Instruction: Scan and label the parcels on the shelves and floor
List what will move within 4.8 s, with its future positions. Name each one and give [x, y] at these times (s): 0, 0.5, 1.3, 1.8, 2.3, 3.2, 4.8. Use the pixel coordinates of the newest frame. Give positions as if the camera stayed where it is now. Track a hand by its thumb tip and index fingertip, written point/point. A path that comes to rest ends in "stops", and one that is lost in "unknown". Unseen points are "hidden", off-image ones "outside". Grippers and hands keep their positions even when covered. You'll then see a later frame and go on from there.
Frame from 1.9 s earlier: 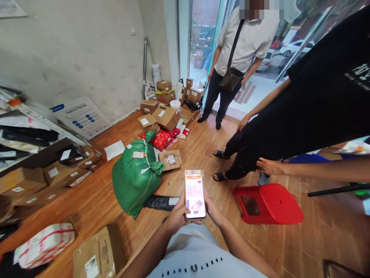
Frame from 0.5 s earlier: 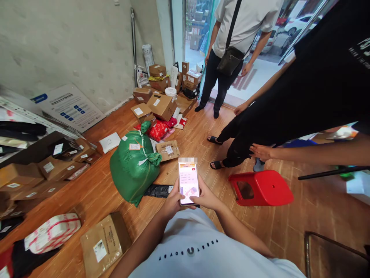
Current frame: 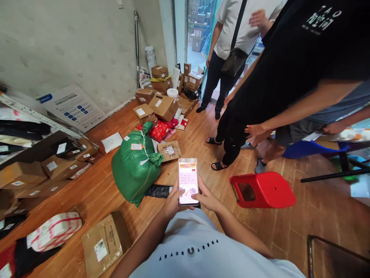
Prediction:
smartphone: [188, 182] [189, 183] [189, 186] [192, 184] [208, 182] [230, 191] [167, 113]
left hand: [185, 190]/[181, 174] [185, 197]/[180, 175] [184, 205]/[181, 176] [189, 202]/[184, 175] [205, 199]/[198, 174] [228, 209]/[218, 181] [163, 118]/[166, 114]
right hand: [192, 196]/[189, 176] [190, 190]/[189, 178] [199, 176]/[192, 180] [200, 178]/[194, 179] [217, 176]/[211, 180] [237, 188]/[229, 187] [172, 106]/[168, 112]

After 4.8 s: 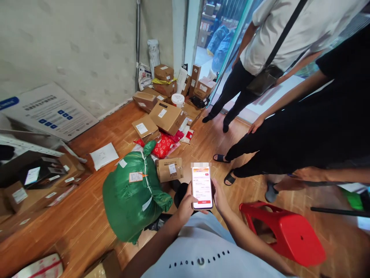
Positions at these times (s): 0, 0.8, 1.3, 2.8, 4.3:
smartphone: [201, 186] [194, 179] [214, 168] [235, 150] [227, 150]
left hand: [198, 202]/[196, 178] [189, 190]/[185, 173] [209, 176]/[208, 161] [237, 156]/[226, 148] [230, 156]/[220, 148]

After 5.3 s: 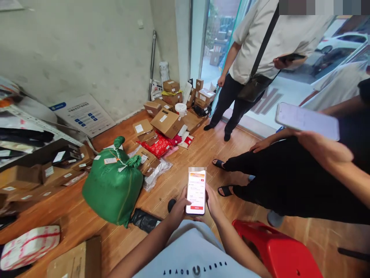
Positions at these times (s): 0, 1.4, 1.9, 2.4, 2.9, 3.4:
smartphone: [196, 192] outside hidden hidden hidden hidden
left hand: [192, 204]/[192, 184] outside unknown

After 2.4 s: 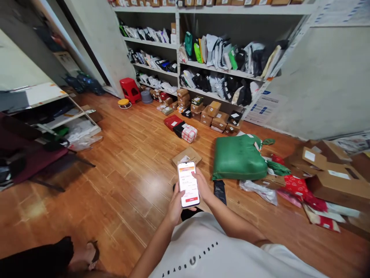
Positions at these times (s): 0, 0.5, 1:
smartphone: [188, 185] [161, 128] [130, 105]
left hand: [185, 190]/[182, 177] [156, 131]/[158, 129] [126, 106]/[130, 107]
right hand: [192, 174]/[189, 171] [157, 123]/[161, 121] [132, 99]/[132, 100]

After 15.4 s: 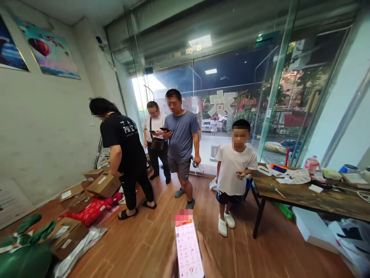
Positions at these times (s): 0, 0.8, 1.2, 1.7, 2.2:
smartphone: [188, 249] outside outside outside outside
left hand: [173, 249]/[184, 237] outside outside outside outside
right hand: [193, 240]/[188, 232] outside outside outside outside

